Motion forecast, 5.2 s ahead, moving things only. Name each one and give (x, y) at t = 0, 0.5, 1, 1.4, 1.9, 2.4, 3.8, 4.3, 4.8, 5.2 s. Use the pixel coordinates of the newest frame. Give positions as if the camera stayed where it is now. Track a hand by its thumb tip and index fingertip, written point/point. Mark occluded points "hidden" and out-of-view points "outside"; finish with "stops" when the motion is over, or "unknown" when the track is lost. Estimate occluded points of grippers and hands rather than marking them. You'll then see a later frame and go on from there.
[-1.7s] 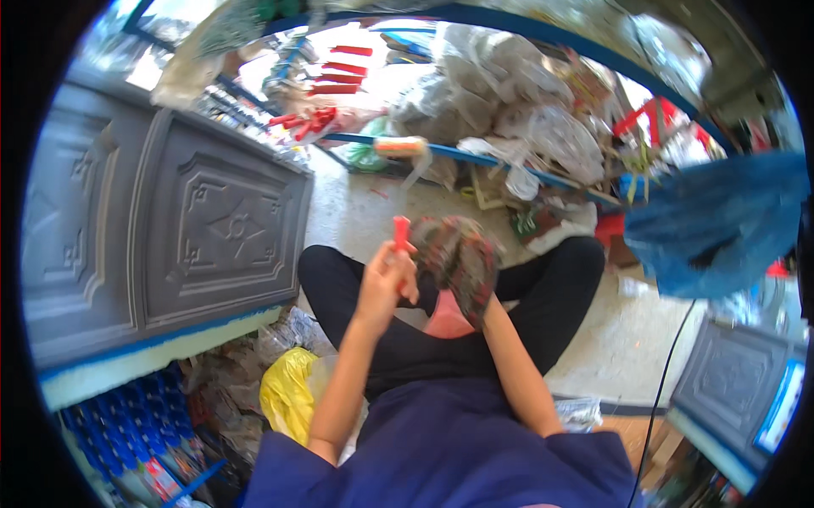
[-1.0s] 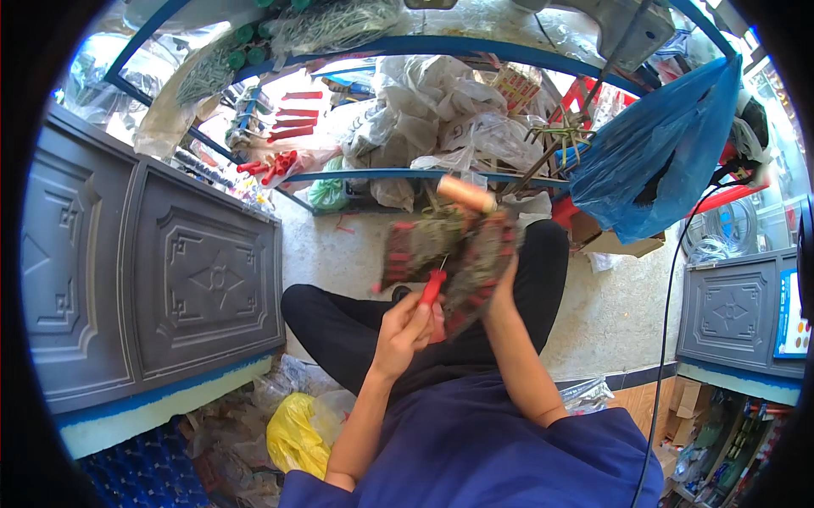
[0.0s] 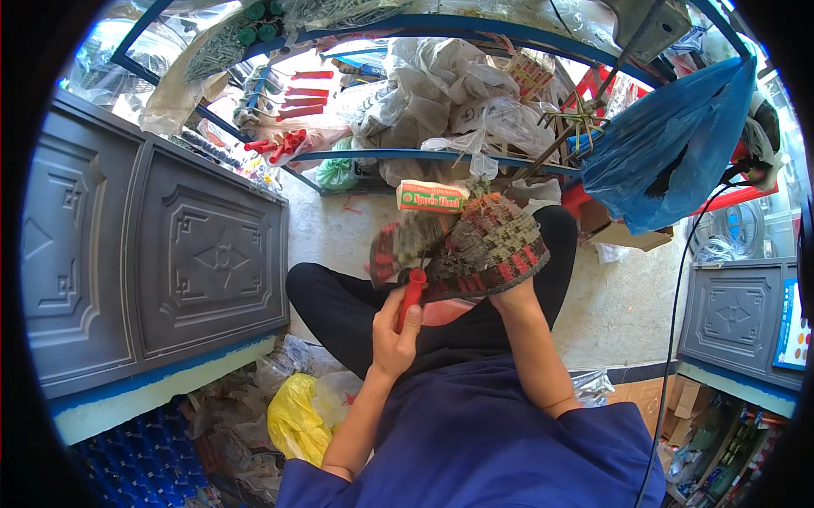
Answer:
small paint roller with red handle: (425, 251) (465, 238) (455, 237) (449, 225) (460, 222) (441, 197) (431, 239) (470, 248) (460, 224) (444, 202)
olive and red patterned cloth: (471, 248) (483, 247) (468, 263) (486, 254) (471, 250) (454, 229) (519, 243) (470, 262) (479, 263) (454, 253)
left hand: (419, 304)/(421, 288) (438, 287)/(457, 282) (422, 279)/(441, 291) (433, 265)/(432, 257) (432, 270)/(427, 247) (433, 249)/(435, 247) (396, 280)/(430, 280) (418, 278)/(447, 296) (429, 270)/(420, 253) (428, 265)/(431, 261)
right hand: (468, 250)/(472, 219) (471, 261)/(474, 221) (450, 278)/(444, 254) (464, 268)/(469, 246) (445, 261)/(445, 235) (444, 248)/(440, 226) (482, 282)/(488, 246) (468, 280)/(465, 245) (447, 282)/(452, 255) (437, 268)/(440, 240)

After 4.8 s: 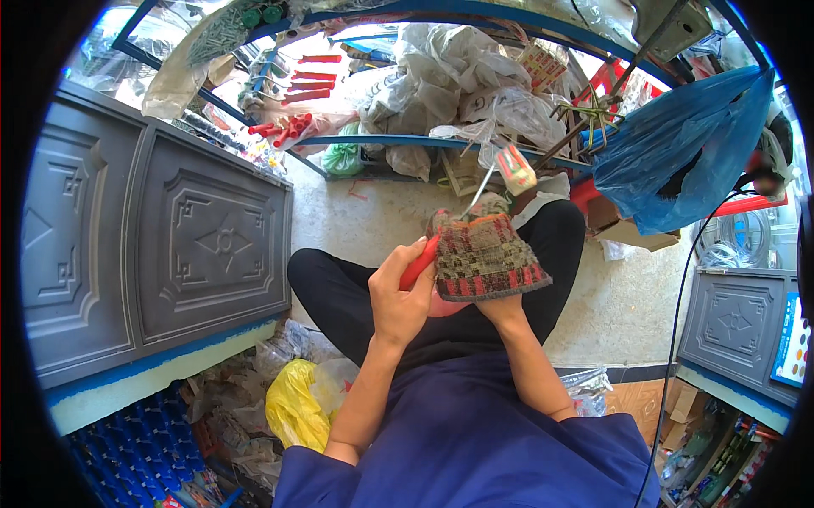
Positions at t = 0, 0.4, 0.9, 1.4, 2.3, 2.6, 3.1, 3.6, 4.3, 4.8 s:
small paint roller with red handle: (466, 213) (450, 190) (466, 228) (463, 230) (422, 247) (403, 264) (361, 246) (368, 252) (420, 246) (472, 211)
olive and red patterned cloth: (483, 254) (458, 243) (480, 225) (473, 222) (474, 237) (462, 242) (458, 235) (457, 255) (508, 211) (479, 214)
left hand: (432, 260)/(423, 242) (431, 255)/(435, 251) (448, 275)/(444, 264) (431, 272)/(457, 285) (291, 271)/(337, 231) (314, 248)/(394, 261) (311, 185)/(337, 248) (329, 203)/(348, 260) (403, 204)/(433, 258) (457, 224)/(446, 215)
right hand: (450, 273)/(457, 245) (440, 257)/(444, 229) (488, 224)/(487, 206) (462, 245)/(464, 218) (492, 217)/(490, 196) (454, 236)/(454, 221) (449, 251)/(452, 224) (475, 231)/(459, 227) (518, 198)/(519, 188) (468, 229)/(470, 214)

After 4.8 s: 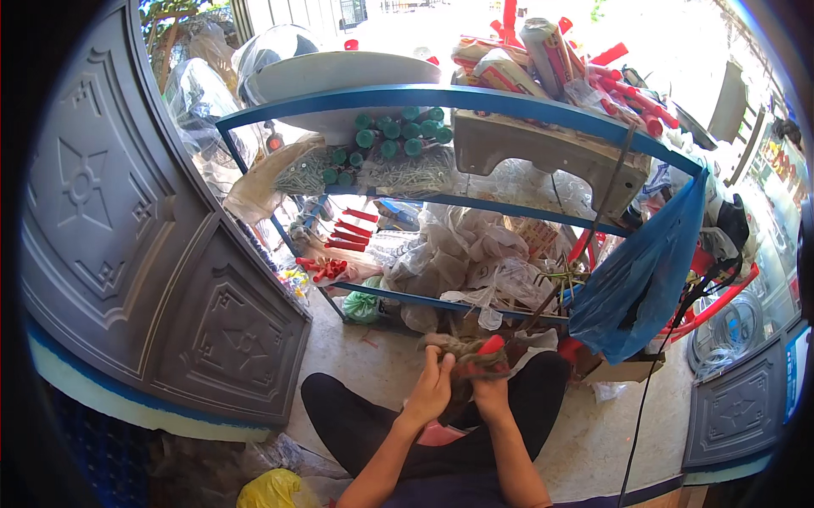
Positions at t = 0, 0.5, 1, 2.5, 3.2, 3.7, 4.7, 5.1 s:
small paint roller with red handle: (468, 356) (466, 391) (450, 391) (396, 366) (421, 381) (445, 334) (430, 302) (430, 302)
olive and red patterned cloth: (473, 359) (486, 362) (505, 350) (445, 406) (435, 393) (452, 370) stops
left hand: (456, 364)/(448, 358) (464, 398)/(457, 390) (438, 402)/(449, 393) (387, 367)/(395, 367) (412, 392)/(412, 389) (432, 352)/(431, 357) (413, 299)/(406, 303) (445, 368)/(444, 366)
right hand: (464, 370)/(467, 359) (518, 344)/(504, 335) (544, 358)/(519, 334) (447, 387)/(437, 371) (427, 368)/(428, 367) (453, 359)/(450, 353) (444, 363)/(441, 359) (447, 367)/(450, 361)

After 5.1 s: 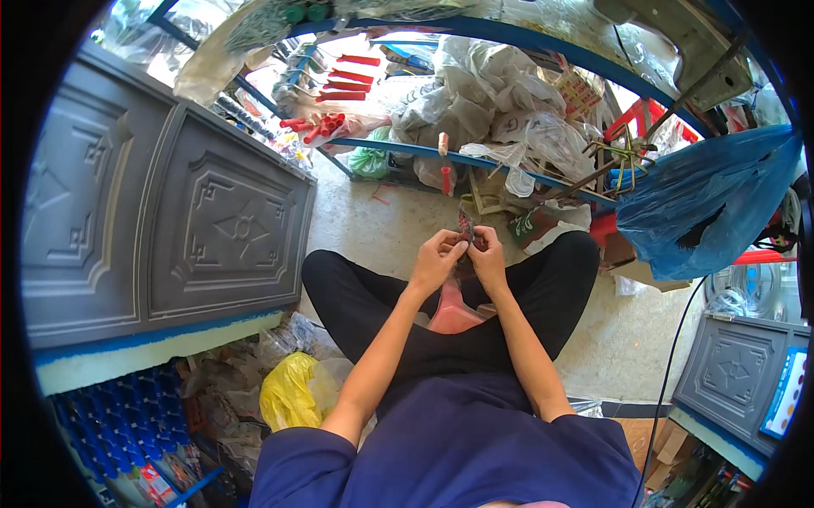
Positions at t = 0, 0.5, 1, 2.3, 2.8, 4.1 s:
small paint roller with red handle: hidden hidden hidden (323, 155) (467, 241) (478, 223)
olive and red patterned cloth: (466, 241) (438, 263) (471, 262) (480, 264) (470, 239) (497, 266)
left hand: (462, 243)/(461, 238) (506, 247)/(499, 243) (347, 170)/(345, 174) (325, 171)/(328, 173) (445, 274)/(447, 268) (461, 264)/(444, 262)
right hand: (464, 240)/(468, 232) (477, 252)/(468, 245) (475, 259)/(466, 249) (465, 253)/(465, 233) (457, 234)/(467, 210) (483, 264)/(484, 232)

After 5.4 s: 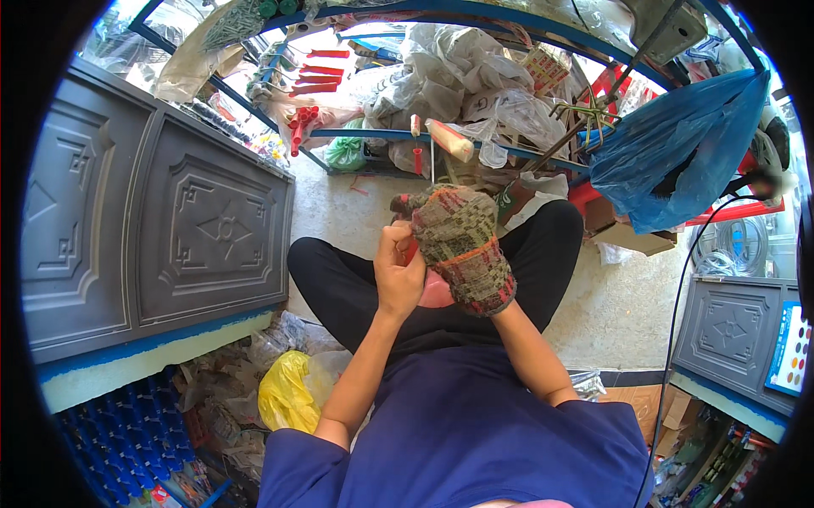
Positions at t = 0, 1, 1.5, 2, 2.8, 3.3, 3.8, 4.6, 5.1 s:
small paint roller with red handle: (430, 193) (448, 207) (461, 221) (440, 217) (421, 185) (449, 195) (471, 202) (408, 220) (362, 212)
olive and red patterned cloth: (460, 244) (478, 244) (496, 233) (499, 225) (502, 236) (491, 231) (480, 242) (497, 224) (473, 241)
left hand: (422, 239)/(413, 223) (427, 237)/(429, 231) (436, 251)/(443, 250) (421, 252)/(427, 245) (412, 219)/(416, 214) (441, 228)/(434, 216) (449, 239)/(457, 228) (376, 254)/(381, 221) (338, 178)/(367, 209)
right hand: (432, 262)/(434, 215) (450, 242)/(449, 213) (470, 229)/(473, 194) (475, 209)/(479, 179) (469, 244)/(474, 209) (465, 231)/(467, 198) (482, 217)/(478, 190) (471, 222)/(472, 188) (458, 235)/(462, 201)

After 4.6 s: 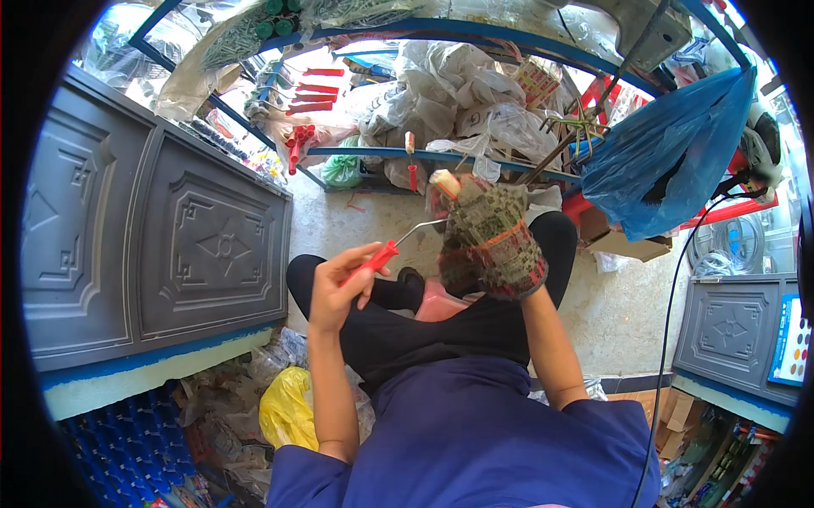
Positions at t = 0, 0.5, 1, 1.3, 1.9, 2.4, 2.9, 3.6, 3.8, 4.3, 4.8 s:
small paint roller with red handle: (402, 237) (357, 230) (393, 227) (408, 234) (451, 218) (491, 217) (469, 240) (441, 269) (435, 258) (436, 251) (418, 280)
olive and red patterned cloth: (490, 237) (467, 255) (473, 248) (492, 229) (462, 237) (491, 249) (501, 236) (487, 238) (478, 240) (498, 245) (488, 239)
left hand: (372, 271)/(376, 239) (334, 198)/(362, 228) (414, 191)/(420, 224) (432, 212)/(422, 242) (441, 247)/(446, 240) (447, 257)/(446, 256) (461, 268)/(455, 279) (437, 280)/(440, 284) (424, 271)/(426, 275) (424, 262)/(420, 259) (402, 254)/(438, 279)
right hand: (464, 237)/(463, 204) (451, 250)/(455, 216) (449, 218)/(449, 197) (478, 213)/(480, 187) (483, 238)/(456, 230) (460, 236)/(453, 224) (481, 222)/(477, 206) (445, 198)/(449, 187) (468, 189)/(474, 188) (488, 208)/(483, 206) (463, 236)/(464, 222)

